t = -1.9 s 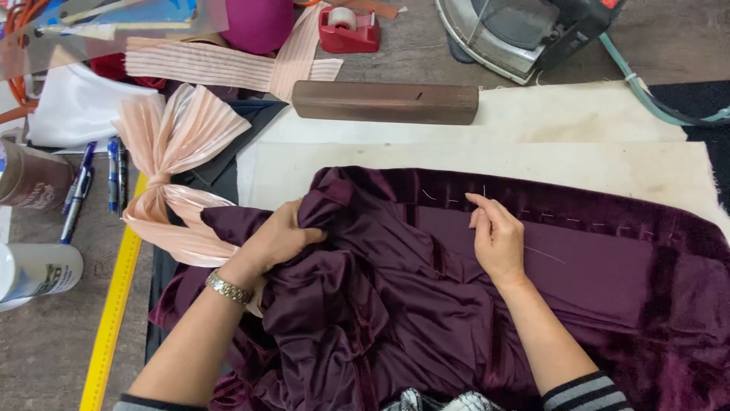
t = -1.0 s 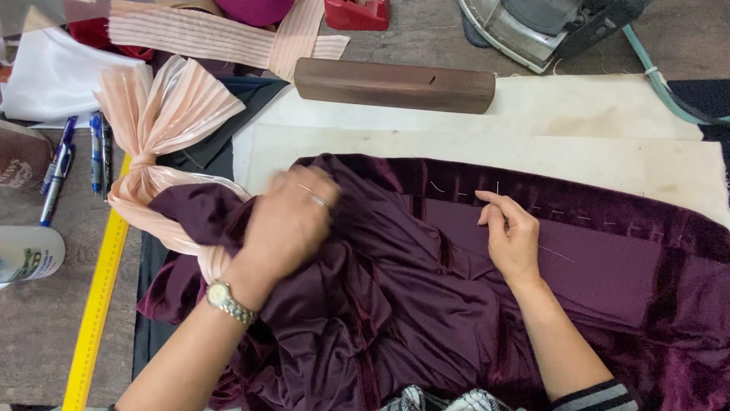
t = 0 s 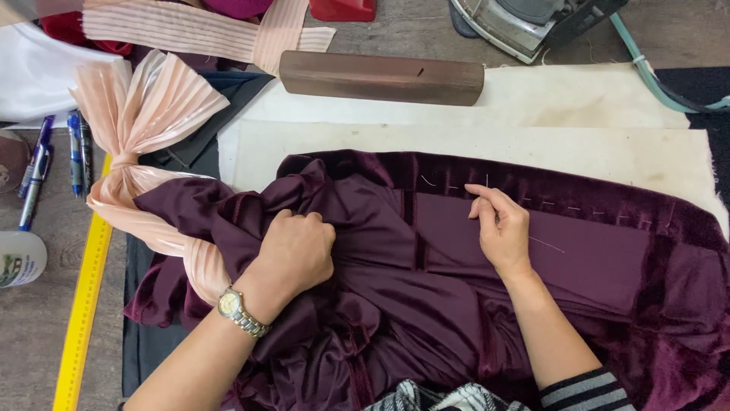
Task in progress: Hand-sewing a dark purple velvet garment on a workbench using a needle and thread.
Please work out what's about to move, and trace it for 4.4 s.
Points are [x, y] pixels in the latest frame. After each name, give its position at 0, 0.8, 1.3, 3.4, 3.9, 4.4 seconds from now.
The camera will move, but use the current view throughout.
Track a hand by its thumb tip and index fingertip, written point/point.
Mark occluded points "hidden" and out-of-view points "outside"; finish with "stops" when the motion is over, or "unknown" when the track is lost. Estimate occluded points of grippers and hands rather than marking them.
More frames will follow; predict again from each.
dark purple velvet garment with satin lining and peach bow: [420, 282] [419, 283] [421, 282] outside hidden hidden
left hand: [313, 253]/[317, 252] [333, 232]/[318, 222] [316, 224]/[286, 213] unknown
right hand: [483, 199]/[466, 191] [481, 200]/[464, 192] [482, 200]/[464, 192] outside outside outside

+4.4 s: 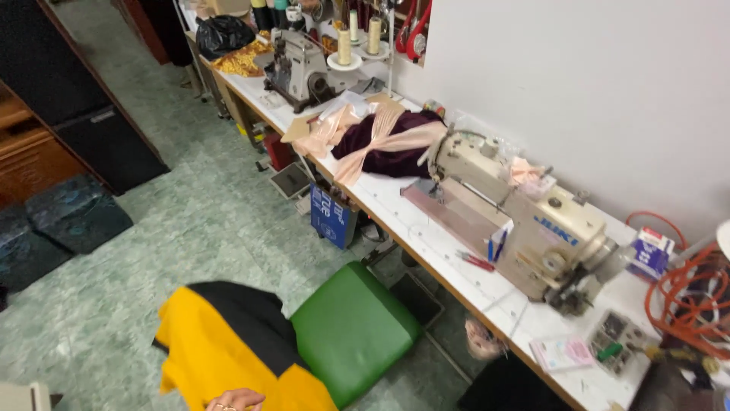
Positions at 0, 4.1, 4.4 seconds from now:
left hand: [256, 400]/[264, 396] [376, 151]/[375, 155] [377, 155]/[375, 157]

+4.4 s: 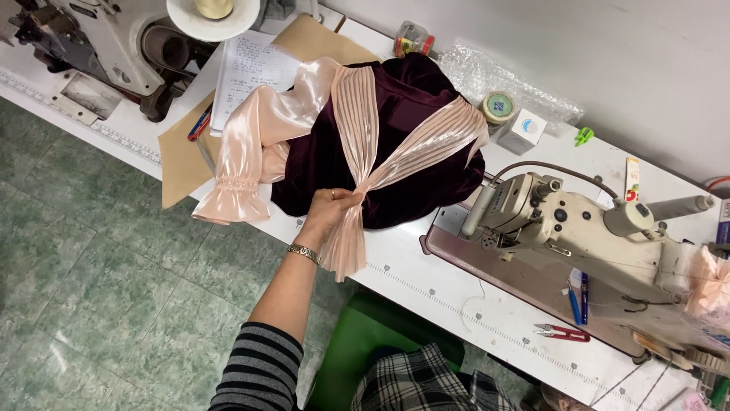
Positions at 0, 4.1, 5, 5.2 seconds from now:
left hand: [362, 196]/[357, 196] outside outside outside

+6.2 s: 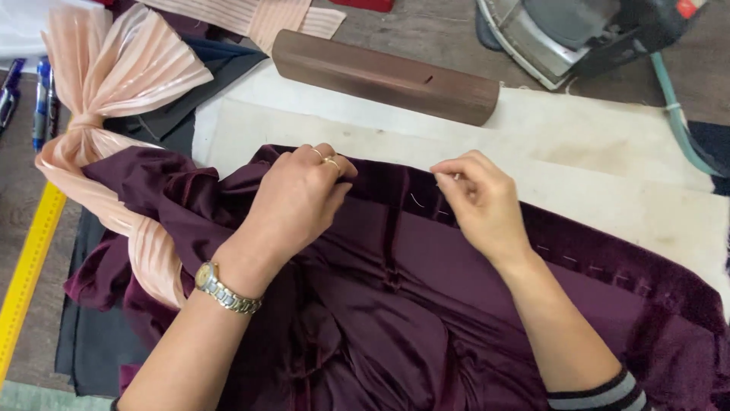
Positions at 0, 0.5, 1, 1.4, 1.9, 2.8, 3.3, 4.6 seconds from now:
dark purple velvet garment with satin lining and peach bow: [394, 297] [371, 292] [371, 292] [370, 294] [373, 294] [375, 286] [380, 285] [381, 287]
sewing needle with white thread: [454, 176] [391, 156] stops
left hand: [343, 188]/[346, 180] [304, 195]/[307, 179] [309, 152]/[313, 150] [287, 189]/[286, 146] [307, 163]/[308, 152] [313, 135]/[311, 137] [318, 153]/[315, 136] [296, 134]/[298, 128]
right hand: [441, 174]/[433, 168] [385, 185]/[387, 176] [377, 194]/[385, 175] [382, 178]/[386, 177] [368, 188]/[384, 175] [383, 173]/[388, 179] [380, 176]/[390, 178] [391, 167]/[397, 177]

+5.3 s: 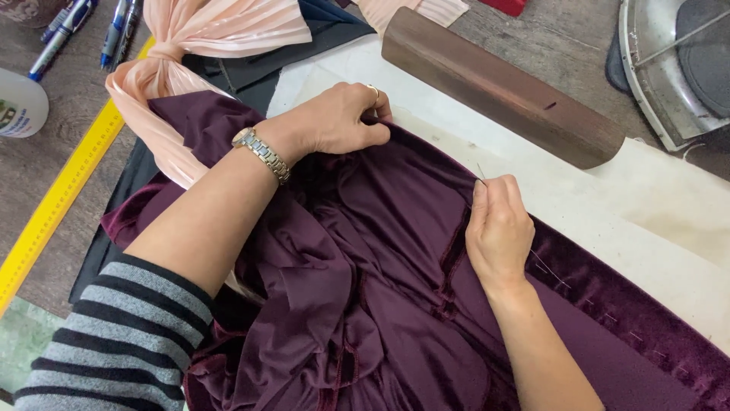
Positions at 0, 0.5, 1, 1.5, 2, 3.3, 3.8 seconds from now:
left hand: [383, 131]/[383, 130] [374, 141]/[382, 131] [375, 143]/[381, 128] [381, 137]/[383, 129] [377, 147]/[384, 133] [370, 158]/[371, 143] [384, 141]/[369, 151]
right hand: [482, 183]/[479, 197] [481, 183]/[478, 196] [482, 183]/[478, 196] [481, 183]/[479, 195] [481, 183]/[480, 195] [467, 189]/[471, 197] [484, 190]/[470, 197]

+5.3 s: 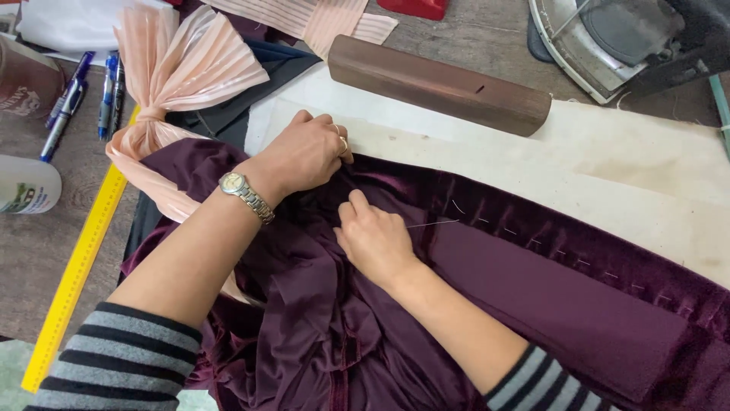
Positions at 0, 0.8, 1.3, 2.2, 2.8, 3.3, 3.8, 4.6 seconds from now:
sewing needle with white thread: [407, 226] [392, 233] [386, 240] [404, 167] [406, 165] [394, 157] hidden hidden
left hand: [335, 160]/[335, 165] [329, 173]/[334, 163] [332, 188]/[339, 167] [328, 180]/[340, 170] [347, 168]/[340, 168] [343, 179]/[342, 172] [340, 186]/[342, 170] [326, 173]/[329, 170]
right hand: [343, 230]/[349, 222] [319, 244]/[326, 240] [319, 255]/[319, 252] [401, 195]/[400, 191] [398, 201]/[399, 189] [396, 178]/[389, 176] [364, 161]/[352, 159] [365, 160]/[352, 158]

